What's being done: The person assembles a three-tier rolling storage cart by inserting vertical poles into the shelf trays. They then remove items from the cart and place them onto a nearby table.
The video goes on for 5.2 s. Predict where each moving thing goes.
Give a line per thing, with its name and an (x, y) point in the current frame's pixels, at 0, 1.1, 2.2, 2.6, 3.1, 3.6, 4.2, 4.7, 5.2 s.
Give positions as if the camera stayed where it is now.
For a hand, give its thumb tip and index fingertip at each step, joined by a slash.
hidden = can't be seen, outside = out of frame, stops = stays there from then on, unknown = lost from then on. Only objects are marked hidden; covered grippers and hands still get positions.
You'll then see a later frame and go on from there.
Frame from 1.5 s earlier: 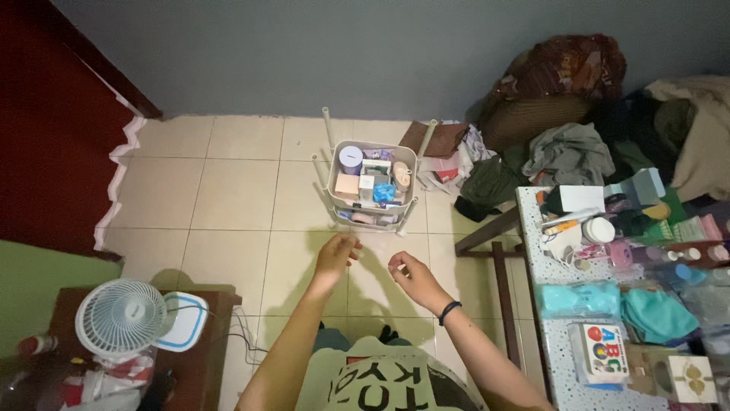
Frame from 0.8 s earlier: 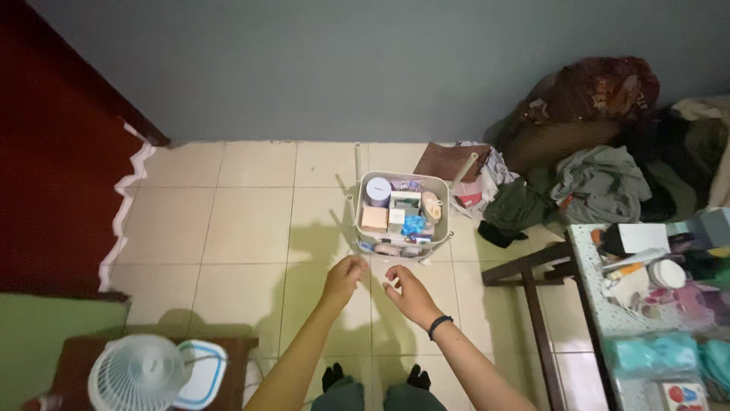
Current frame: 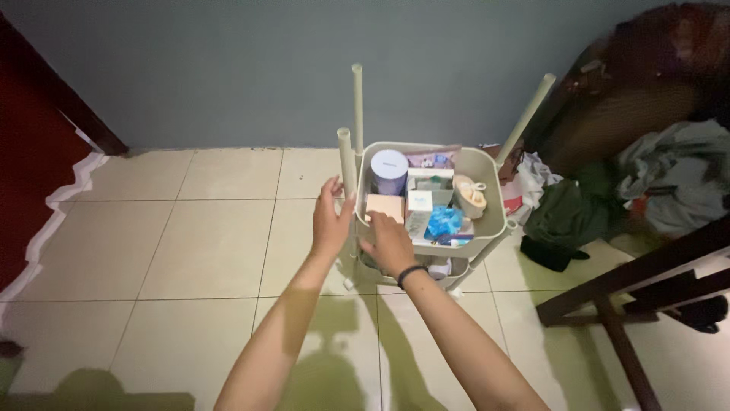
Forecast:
cream plastic pole: (348, 177) (352, 169) (357, 168) (356, 167) (355, 177) (357, 165) (357, 175) (358, 166) (357, 163)
left hand: (352, 197)/(336, 177) (362, 157)/(365, 167) (363, 136)/(361, 157) (361, 135)/(362, 154) (367, 149)/(353, 163) (367, 125)/(364, 145) (372, 142)/(357, 153) (372, 123)/(365, 147) (364, 119)/(363, 146)
right hand: (362, 242)/(370, 216) (354, 212)/(367, 210) (359, 210)/(371, 213) stops

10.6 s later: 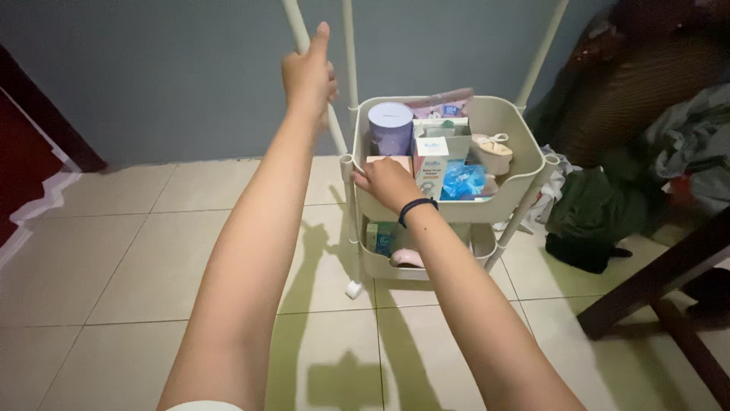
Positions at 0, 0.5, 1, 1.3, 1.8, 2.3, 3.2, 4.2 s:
cream plastic pole: (313, 66) (330, 84) (309, 39) (302, 68) (265, 101) (344, 201) (213, 127) hidden
left hand: (324, 25)/(318, 62) (347, 47)/(338, 71) (322, 14)/(313, 46) (316, 42)/(310, 64) (272, 56)/(262, 92) (335, 97)/(339, 183) (342, 90)/(334, 194) unknown
right hand: (353, 176)/(367, 178) (347, 186)/(358, 181) (334, 219)/(344, 182) (385, 226)/(381, 202) (520, 160)/(484, 162) unknown

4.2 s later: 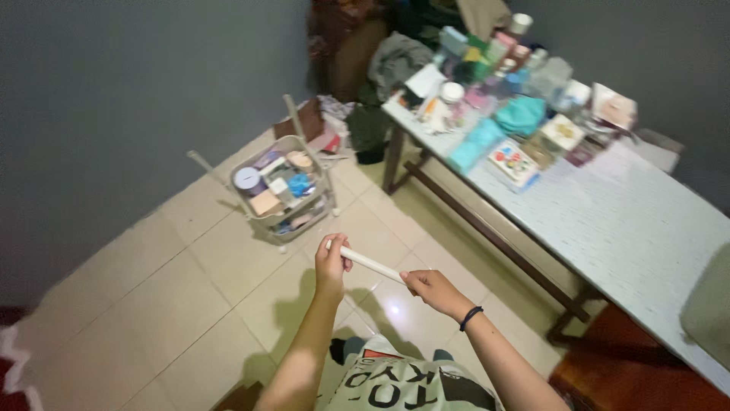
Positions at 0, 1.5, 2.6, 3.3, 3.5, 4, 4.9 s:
cream plastic pole: (370, 264) (623, 313) (707, 324) (716, 340) (685, 341) (675, 343) (714, 342)
left hand: (341, 237)/(345, 239) (610, 272)/(614, 277) (693, 264)/(703, 282) outside outside outside (702, 289)/(711, 298)
right hand: (403, 274)/(419, 295) (651, 350)/(643, 371) (706, 328)/(697, 328) (709, 342)/(712, 353) (677, 344)/(680, 361) (673, 343)/(670, 365) outside/(724, 331)

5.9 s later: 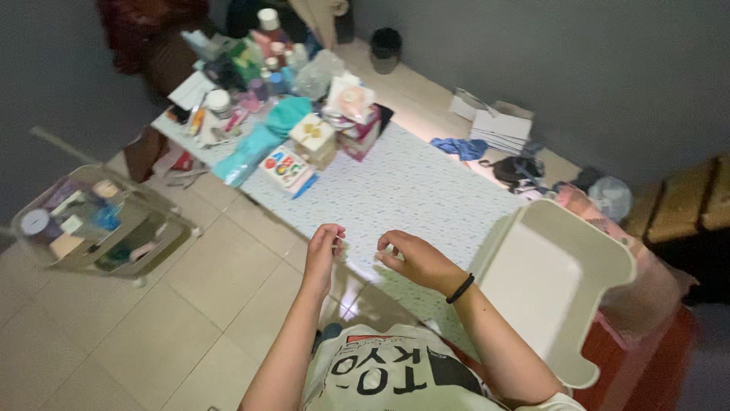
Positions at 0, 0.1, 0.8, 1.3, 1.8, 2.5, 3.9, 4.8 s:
left hand: (333, 230)/(342, 232) (317, 231)/(326, 232) (198, 268)/(210, 265) (116, 310)/(129, 304) (29, 306)/(48, 299) outside (6, 254)/(19, 254) (100, 216)/(85, 209)
right hand: (379, 260)/(381, 250) (364, 261)/(367, 254) (263, 276)/(269, 272) (199, 291)/(202, 286) (111, 284)/(121, 278) (30, 233)/(43, 230) (45, 232)/(50, 225) (81, 189)/(75, 167)

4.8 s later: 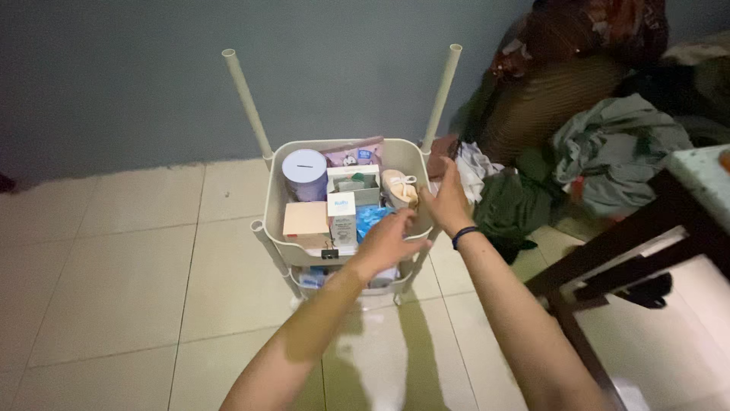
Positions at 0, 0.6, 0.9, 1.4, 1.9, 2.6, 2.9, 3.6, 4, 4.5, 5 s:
cream rolling storage cart: (348, 217) (344, 199) (349, 202) (352, 194) (357, 187) (343, 181) (323, 178) (315, 176) (316, 179) (357, 181) (366, 182)
left hand: (429, 246)/(414, 218) (443, 215)/(427, 189) (439, 217)/(432, 201) (400, 232)/(410, 212) (356, 223)/(365, 213) (319, 216)/(321, 194) (332, 187)/(323, 175) (346, 142)/(345, 150) (306, 136)/(302, 157) (267, 131)/(263, 159) (259, 88)/(251, 122)
right hand: (422, 187)/(444, 157) (428, 165)/(438, 151) (429, 168)/(442, 158) (450, 166)/(461, 160) (444, 173)/(451, 176) (393, 189)/(412, 188) (353, 197)/(369, 189) (341, 213)/(355, 178) (321, 203)/(324, 191) (289, 203)/(300, 195) (281, 193)/(290, 187)

